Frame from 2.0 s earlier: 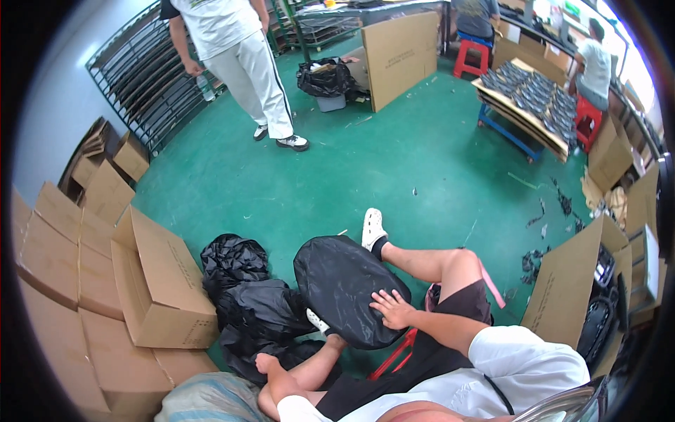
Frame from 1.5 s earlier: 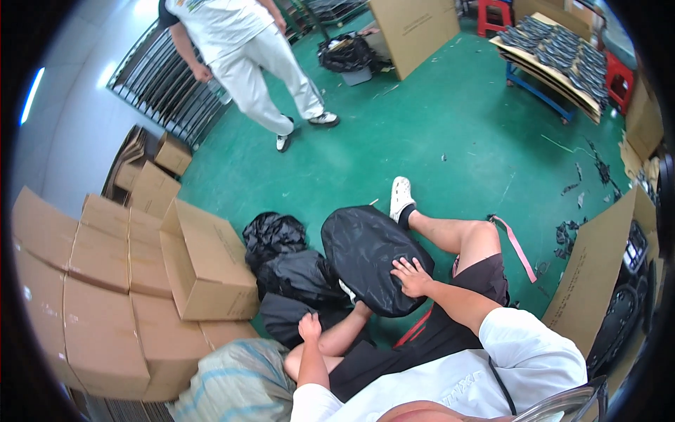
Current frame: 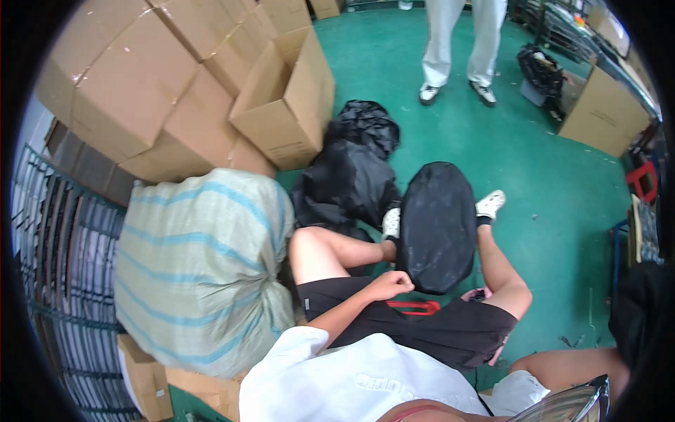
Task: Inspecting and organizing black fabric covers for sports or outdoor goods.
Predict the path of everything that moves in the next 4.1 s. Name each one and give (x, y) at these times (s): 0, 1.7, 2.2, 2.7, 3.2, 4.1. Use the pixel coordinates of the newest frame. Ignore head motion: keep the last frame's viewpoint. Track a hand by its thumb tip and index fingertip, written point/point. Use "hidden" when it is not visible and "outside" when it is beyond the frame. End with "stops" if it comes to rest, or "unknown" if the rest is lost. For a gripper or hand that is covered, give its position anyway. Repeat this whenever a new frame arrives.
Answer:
black fabric cover: (635, 311) (406, 246) (454, 243) (443, 249) (438, 230) (442, 212)
left hand: (412, 287)/(407, 288) (396, 204)/(407, 202) (398, 205)/(410, 196) (397, 215)/(409, 202) (395, 173)/(410, 173) (421, 158)/(425, 163)
right hand: (570, 255)/(567, 252) (415, 302)/(426, 268) (492, 245)/(498, 217) (500, 246)/(484, 215) (489, 226)/(477, 206) (490, 193)/(494, 189)

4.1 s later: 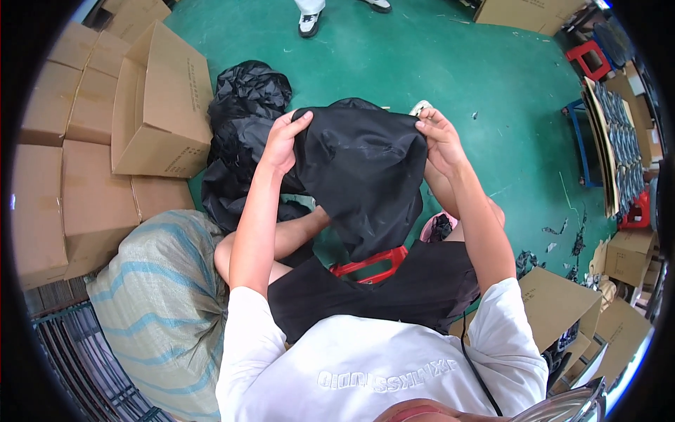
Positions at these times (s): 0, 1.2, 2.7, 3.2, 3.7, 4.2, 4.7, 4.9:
left hand: (309, 114)/(318, 117) (287, 108)/(301, 108) (339, 209)/(344, 204) (332, 213)/(339, 209) (328, 213)/(336, 209) (342, 229)/(347, 224) (362, 241)/(360, 246) (357, 242)/(357, 245)
right hand: (418, 124)/(422, 116) (389, 103)/(387, 105) (391, 201)/(377, 194) (397, 198)/(389, 197) (400, 209)/(399, 211) (403, 215)/(402, 216) (397, 215)/(400, 217) (411, 172)/(411, 158)

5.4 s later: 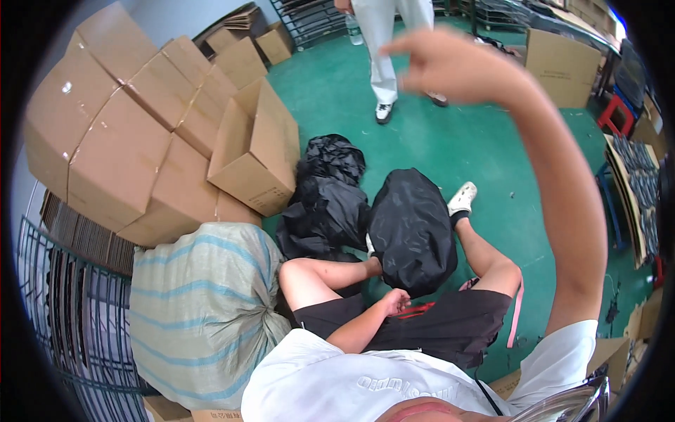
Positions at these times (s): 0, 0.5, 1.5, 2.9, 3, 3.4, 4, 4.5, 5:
left hand: (408, 295)/(408, 297) (412, 293)/(410, 295) (178, 23)/(168, 5) (186, 5)/outside (280, 47)/(272, 32) (413, 269)/(393, 249) (418, 286)/(395, 257) (413, 282)/(389, 255) (401, 294)/(403, 295)
right hand: (411, 73)/(385, 48) (229, 119)/(205, 89) (447, 263)/(449, 251) (444, 262)/(446, 254) (448, 263)/(451, 255) (434, 271)/(447, 244) (461, 270)/(461, 278) (445, 279)/(443, 282) (445, 287)/(444, 290)

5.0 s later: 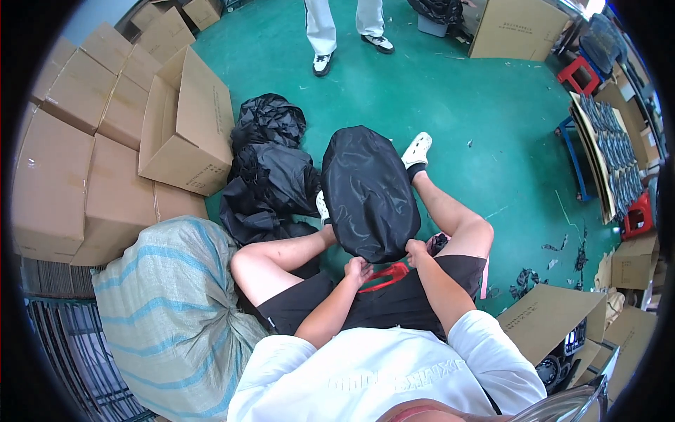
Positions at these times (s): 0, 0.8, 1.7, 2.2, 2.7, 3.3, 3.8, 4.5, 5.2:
black fabric cover: hidden hidden (252, 209) (252, 209) (249, 221) (238, 204) (205, 156) (362, 214) (408, 204)
left hand: (364, 259)/(365, 260) (366, 260)/(365, 259) (342, 224)/(337, 220) (262, 218)/(249, 222) (259, 220)/(250, 216) (214, 188)/(217, 196) (175, 140)/(190, 142) (382, 223)/(360, 228) (311, 181)/(220, 134)
right hand: (408, 246)/(408, 249) (410, 243)/(407, 246) (426, 213)/(428, 207) (427, 226)/(428, 209) (407, 245)/(410, 213) (414, 232)/(420, 205) (412, 222)/(417, 202) (383, 192)/(366, 195) (393, 172)/(366, 177)

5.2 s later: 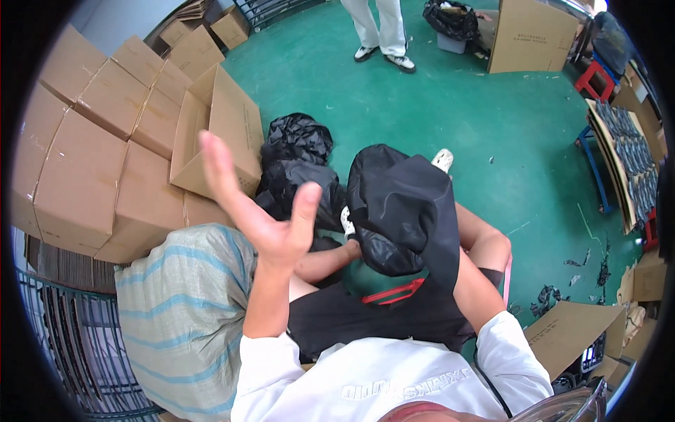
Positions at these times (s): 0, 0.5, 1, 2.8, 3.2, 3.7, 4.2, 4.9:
black fabric cover: (420, 216) (411, 236) (417, 230) (387, 228) (394, 228) (387, 240) (395, 240) (398, 243)
left hand: (314, 187)/(236, 146) (357, 195)/(379, 203) (368, 209)/(394, 217) (303, 220)/(325, 208) (313, 219)/(337, 206) (310, 248)/(336, 234) (322, 241)/(348, 232) (325, 242)/(355, 237)
right hand: (405, 185)/(380, 190) (442, 184)/(408, 187) (450, 173)/(411, 175) (464, 210)/(440, 196) (461, 217)/(434, 207) (453, 223)/(424, 217) (461, 223)/(434, 219) (462, 224)/(437, 220)

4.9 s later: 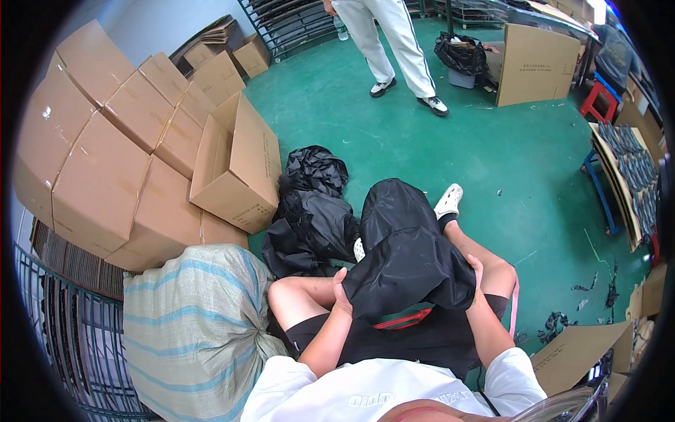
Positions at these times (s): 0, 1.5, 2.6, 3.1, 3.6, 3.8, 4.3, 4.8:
black fabric cover: (409, 272) (404, 265) (400, 242) (399, 239) (399, 240) (398, 238) (401, 239) (402, 242)
left hand: (341, 268)/(370, 265) (351, 245)/(361, 242) (361, 204)/(363, 209) (351, 238)/(352, 239) (364, 253)/(363, 257) (359, 262)/(359, 267) (381, 280)/(384, 287) (391, 302)/(396, 300)
right hand: (469, 255)/(446, 251) (452, 251)/(440, 252) (435, 202)/(438, 201) (438, 234)/(438, 234) (429, 250)/(431, 253) (432, 249)/(430, 249) (432, 269)/(435, 267) (426, 289)/(426, 292)

